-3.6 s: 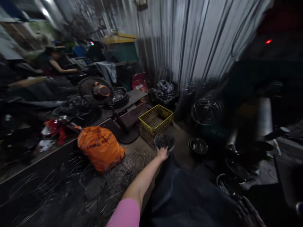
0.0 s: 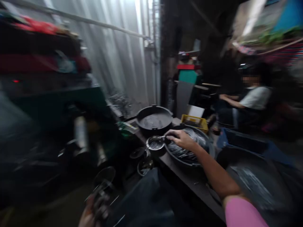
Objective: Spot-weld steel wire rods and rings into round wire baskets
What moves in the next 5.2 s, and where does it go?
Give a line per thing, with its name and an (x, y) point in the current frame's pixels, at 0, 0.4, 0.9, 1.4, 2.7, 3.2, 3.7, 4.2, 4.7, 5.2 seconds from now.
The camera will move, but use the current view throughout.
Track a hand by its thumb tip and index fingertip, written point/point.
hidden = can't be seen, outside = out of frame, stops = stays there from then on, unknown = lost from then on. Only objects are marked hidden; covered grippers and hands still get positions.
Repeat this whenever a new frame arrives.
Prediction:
curved wire basket frame: (102, 199) (94, 219) (97, 218) outside (90, 182) (92, 179) (93, 178) (93, 177) (92, 180) (91, 181)
bent steel wire rod: (160, 139) (114, 188) (115, 202) (118, 206) (105, 165) (105, 162) (105, 162) (105, 161) (106, 159) (105, 157)
left hand: (103, 196)/(100, 187) (72, 209)/(91, 193) (104, 209)/(96, 201) (97, 217)/(89, 215) (96, 177)/(91, 177) (96, 174)/(92, 173) (95, 173)/(91, 173) (95, 173)/(91, 173) (87, 173)/(90, 171) (86, 170)/(90, 170)
right hand: (167, 137)/(163, 137) (130, 174)/(129, 174) (119, 197)/(119, 198) (131, 160)/(129, 159) (107, 159)/(106, 160) (108, 156)/(107, 157) (107, 155)/(106, 157) (107, 158)/(105, 156) (112, 160)/(110, 160) (113, 156)/(111, 157)

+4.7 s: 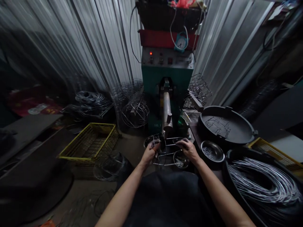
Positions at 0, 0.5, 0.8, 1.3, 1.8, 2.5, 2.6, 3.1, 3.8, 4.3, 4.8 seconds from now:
curved wire basket frame: (160, 151) (160, 151) (160, 151) (160, 150) (160, 149) (158, 151) (156, 155) (149, 175) (158, 197) (153, 193) (164, 193)
bent steel wire rod: (173, 141) (173, 139) (173, 139) (173, 137) (172, 136) (175, 142) (174, 147) (171, 172) (173, 157) (172, 145) (180, 150)
left hand: (161, 143)/(160, 142) (161, 140)/(160, 140) (161, 140)/(159, 140) (161, 138)/(160, 139) (161, 137)/(160, 138) (160, 141)/(159, 142) (158, 148)/(157, 147) (151, 173)/(151, 168) (144, 171)/(144, 173) (136, 172)/(138, 170) (139, 174)/(152, 173)
right hand: (177, 145)/(175, 144) (178, 142)/(175, 142) (177, 142)/(175, 141) (176, 140)/(174, 140) (176, 139)/(174, 139) (183, 142)/(182, 138) (187, 147)/(185, 143) (186, 160)/(182, 154) (208, 175)/(198, 177) (192, 183)/(187, 182) (189, 167)/(188, 164)

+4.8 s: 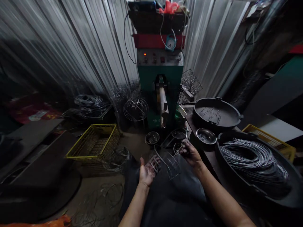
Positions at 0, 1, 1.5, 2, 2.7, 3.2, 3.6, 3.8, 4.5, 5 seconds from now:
curved wire basket frame: (166, 164) (168, 164) (163, 153) (163, 139) (162, 132) stops
bent steel wire rod: (176, 131) (179, 147) (177, 141) (175, 129) (172, 122) (172, 122) (173, 122) (172, 124) stops
left hand: (144, 157)/(156, 155) (178, 171)/(174, 166) (170, 156)/(167, 155) (169, 143)/(166, 142) (166, 134)/(164, 134) (166, 133)/(164, 134) (164, 132)/(162, 132) (164, 133)/(162, 133) (161, 129)/(159, 130) (161, 127)/(159, 129)
right hand: (184, 142)/(183, 142) (179, 149)/(179, 149) (175, 141)/(175, 141) (171, 130)/(172, 130) (167, 124)/(169, 124) (167, 123)/(168, 124) (173, 122)/(172, 123) (173, 123)/(172, 123) (168, 121)/(169, 122) (167, 121)/(167, 121)

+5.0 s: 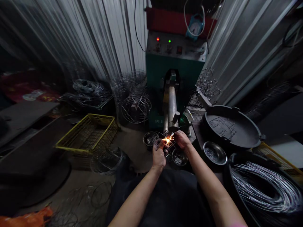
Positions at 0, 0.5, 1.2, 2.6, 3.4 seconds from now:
curved wire basket frame: (164, 146) (160, 154) (170, 197) (160, 218) (154, 225)
bent steel wire rod: (176, 136) (177, 140) (164, 167) (167, 176) (159, 170)
left hand: (164, 140)/(162, 141) (157, 154)/(156, 151) (140, 176)/(135, 158) (150, 219)/(145, 226) (149, 174)/(151, 160)
right hand: (174, 131)/(173, 130) (175, 147)/(172, 146) (167, 171)/(173, 166) (173, 180)/(164, 175) (170, 187)/(167, 174)

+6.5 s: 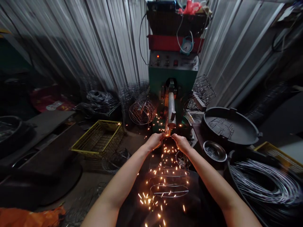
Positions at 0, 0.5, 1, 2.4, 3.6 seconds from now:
curved wire basket frame: (169, 180) (170, 180) (170, 181) (168, 193) (156, 193)
bent steel wire rod: (168, 137) (170, 137) (170, 137) (176, 153) (169, 151)
left hand: (162, 140)/(166, 137) (164, 137)/(166, 137) (164, 136)/(164, 138) (143, 174)/(152, 179) (143, 184)/(149, 181)
right hand: (172, 138)/(171, 138) (177, 137)/(176, 141) (176, 137)/(177, 141) (195, 159)/(190, 158) (179, 158)/(174, 157)

